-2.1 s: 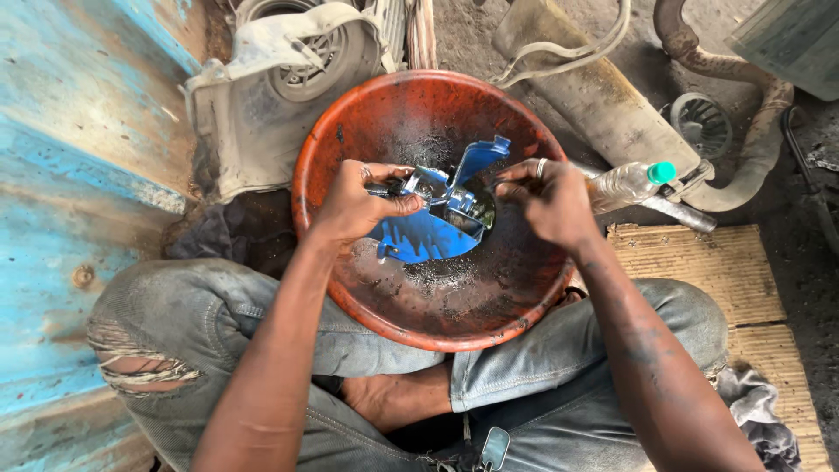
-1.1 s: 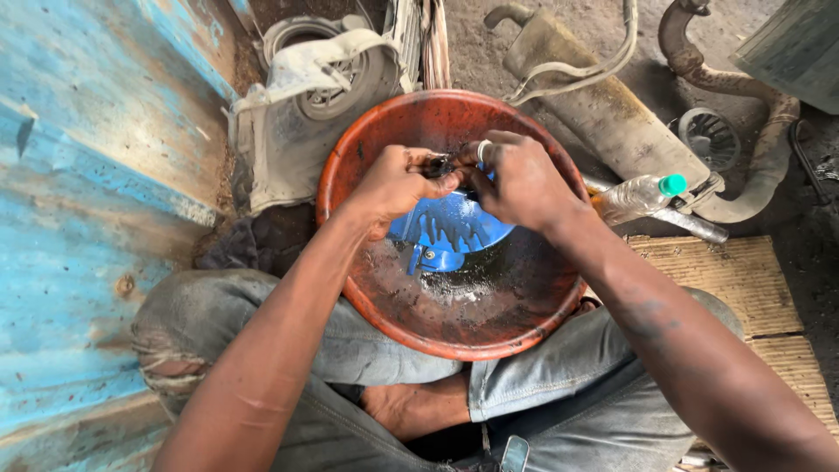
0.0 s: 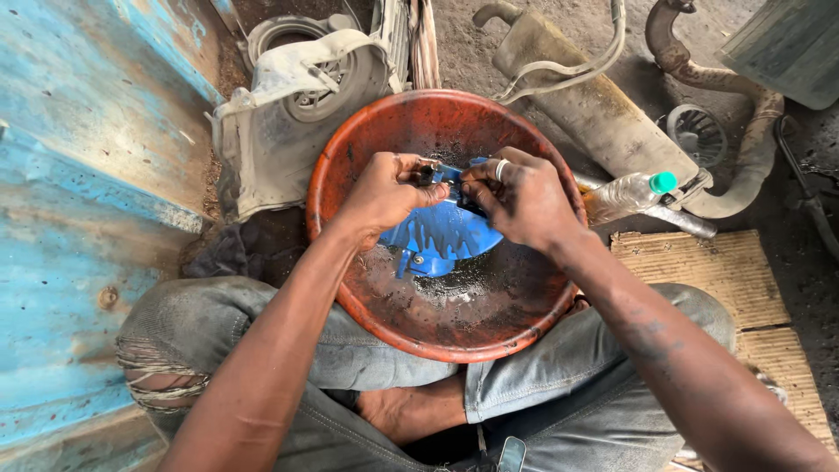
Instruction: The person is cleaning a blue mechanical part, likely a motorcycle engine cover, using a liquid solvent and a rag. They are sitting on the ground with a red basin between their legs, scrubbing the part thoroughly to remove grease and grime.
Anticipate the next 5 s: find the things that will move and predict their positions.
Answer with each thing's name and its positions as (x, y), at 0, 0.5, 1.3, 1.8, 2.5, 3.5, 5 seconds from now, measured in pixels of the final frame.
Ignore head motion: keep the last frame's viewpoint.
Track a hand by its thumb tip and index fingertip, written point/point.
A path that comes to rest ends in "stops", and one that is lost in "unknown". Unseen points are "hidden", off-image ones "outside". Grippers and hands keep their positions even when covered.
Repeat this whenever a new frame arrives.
blue metal engine cover: (440, 223) (446, 239) (441, 192) (442, 187) (436, 189) (439, 187) (437, 203)
small dark scrubbing rag: (465, 195) hidden hidden hidden (452, 227) hidden (447, 210)
left hand: (447, 195)/(448, 182) (459, 214)/(447, 172) (408, 124)/(421, 155) (395, 125)/(408, 156) (427, 160)/(395, 160) (421, 160)/(388, 159) (410, 191)/(411, 168)
right hand: (477, 191)/(473, 177) (450, 178)/(451, 163) (446, 208)/(434, 197) (448, 239)/(427, 231) (471, 236)/(463, 222) (485, 245)/(474, 240) (463, 194)/(458, 189)

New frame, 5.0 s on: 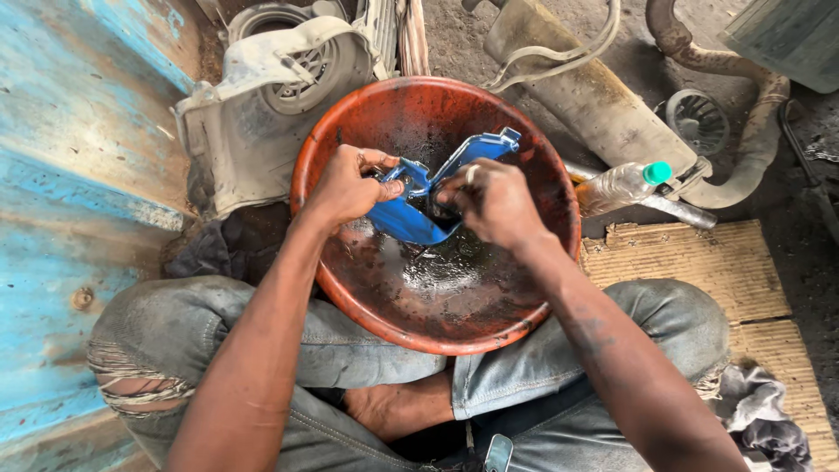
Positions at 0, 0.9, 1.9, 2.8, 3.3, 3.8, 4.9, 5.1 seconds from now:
blue metal engine cover: (430, 199) (437, 197) (432, 196) (435, 200) (431, 199) (442, 185) (443, 178) (446, 177)
small dark scrubbing rag: (439, 207) (469, 197) (443, 209) hidden hidden hidden hidden hidden
left hand: (402, 188)/(402, 163) (394, 183)/(399, 168) (393, 185)/(401, 175) (397, 185)/(401, 174) (396, 186)/(402, 180) (399, 183)/(401, 167) (437, 159)/(411, 141) (437, 162)/(412, 144)
right hand: (456, 191)/(451, 186) (469, 185)/(463, 181) (458, 198)/(450, 191) (457, 174)/(475, 155) (452, 213)/(442, 207) (501, 183)/(495, 178) (462, 147)/(460, 144) (472, 140)/(468, 137)

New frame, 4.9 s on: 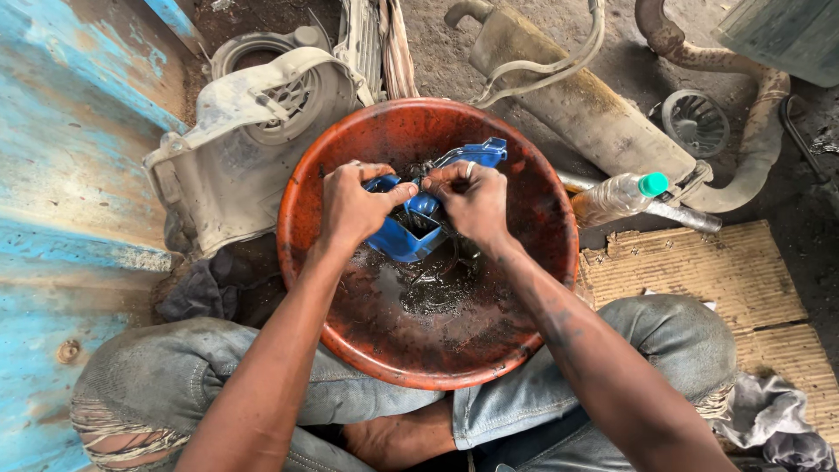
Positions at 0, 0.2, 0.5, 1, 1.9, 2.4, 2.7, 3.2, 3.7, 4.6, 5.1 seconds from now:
blue metal engine cover: (422, 207) (426, 205) (427, 205) (425, 204) (429, 212) (412, 199) (415, 171) (424, 249) (431, 239) (404, 211) (400, 203)
left hand: (414, 189)/(387, 170) (414, 192)/(389, 173) (414, 190)/(388, 170) (417, 197)/(391, 177) (421, 205)/(399, 181) (394, 191)/(373, 182) (370, 173)/(364, 175) (400, 201)/(384, 192) (435, 216)/(395, 196) (346, 179)/(389, 205) (339, 177)/(391, 198)
right hand: (440, 173)/(438, 170) (450, 165)/(446, 162) (464, 178)/(457, 172) (448, 178)/(447, 178) (454, 193)/(449, 186) (489, 209)/(486, 208) (480, 242)/(476, 229) (460, 227)/(446, 209) (462, 248)/(449, 238) (481, 232)/(472, 216) (416, 257)/(407, 243)

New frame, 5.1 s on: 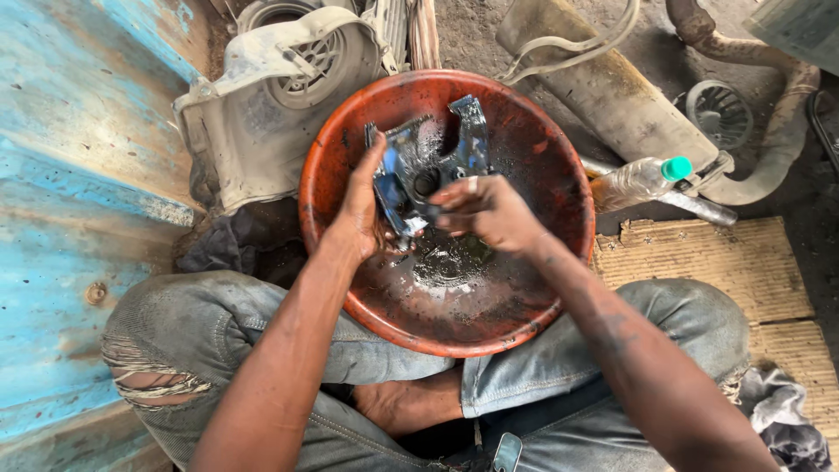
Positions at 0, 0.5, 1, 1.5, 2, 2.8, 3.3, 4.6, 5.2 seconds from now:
blue metal engine cover: (427, 170) (471, 172) (473, 173) (476, 177) (471, 179) (474, 180) (456, 176) (457, 186) (454, 183)
small dark scrubbing rag: (431, 212) (405, 227) (402, 201) (400, 202) hidden hidden (443, 236) hidden hidden
left hand: (372, 140)/(418, 167) (404, 165)/(435, 187) (407, 179)/(432, 197) (408, 182)/(438, 202) (407, 180)/(431, 202) (412, 182)/(420, 194) (401, 170)/(434, 198) (406, 181)/(430, 197) (402, 191)/(411, 198)
right hand: (438, 226)/(431, 211) (409, 222)/(405, 216) (416, 203)/(413, 200) (422, 205)/(414, 204) (429, 218)/(417, 216) (443, 228)/(418, 225) (450, 241)/(444, 235) (461, 240)/(452, 231) (443, 231)/(442, 227)

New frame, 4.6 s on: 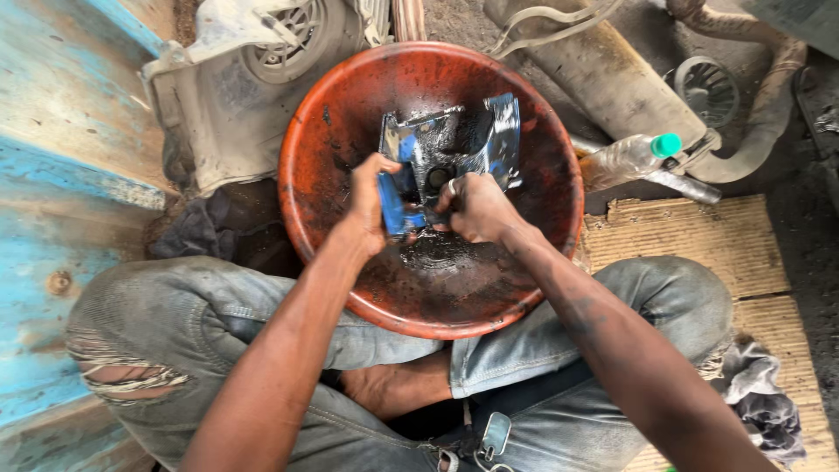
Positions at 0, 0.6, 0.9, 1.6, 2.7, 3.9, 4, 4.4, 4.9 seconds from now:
blue metal engine cover: (448, 164) (445, 161) (442, 152) (458, 138) (456, 136) (458, 150) (457, 145) (464, 150) (431, 135)
small dark scrubbing rag: hidden hidden hidden (443, 191) (469, 204) (434, 187) (437, 188) (452, 192) (469, 197)
left hand: (395, 158)/(421, 176) (390, 170)/(400, 177) (387, 168)/(400, 170) (392, 178)/(400, 121) (386, 173)/(384, 113) (409, 180)/(400, 131) (402, 175)/(397, 127) (408, 174)/(405, 130) (371, 129)/(394, 140)
right hand: (453, 221)/(443, 212) (434, 212)/(433, 208) (432, 206)/(430, 206) (443, 193)/(439, 182) (479, 215)/(471, 201) (449, 204)/(438, 192) (446, 195)/(435, 189) (446, 200)/(436, 185) (492, 197)/(481, 188)

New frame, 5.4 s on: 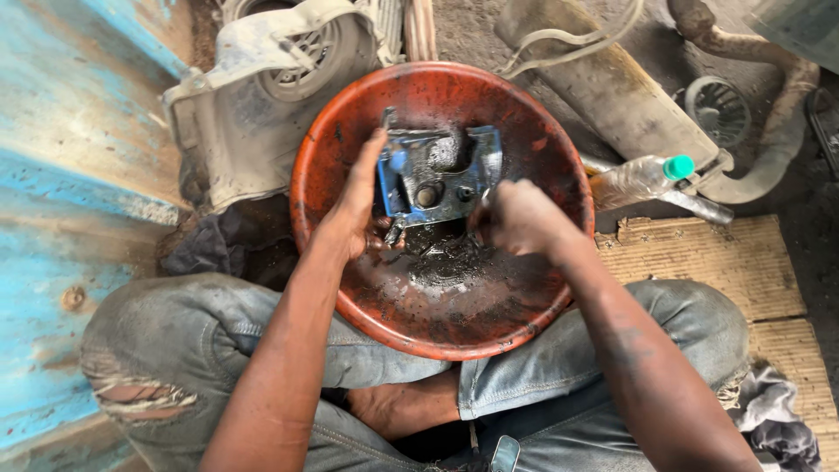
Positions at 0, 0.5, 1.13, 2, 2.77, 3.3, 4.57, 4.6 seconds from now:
blue metal engine cover: (438, 178) (444, 178) (437, 178) (443, 215) (446, 220) (448, 220) (438, 234) (439, 230)
left hand: (378, 140)/(409, 180) (393, 185)/(386, 143) (395, 181)/(382, 131) (394, 193)/(394, 165) (402, 189)/(393, 172) (391, 194)/(385, 166) (394, 166)/(379, 131) (399, 158)/(371, 127)
right hand: (492, 229)/(481, 225) (432, 183)/(425, 174) (424, 168)/(428, 157) (441, 201)/(430, 206) (429, 200)/(417, 197) (421, 199)/(422, 200) (485, 216)/(475, 197) (488, 220)/(476, 202)

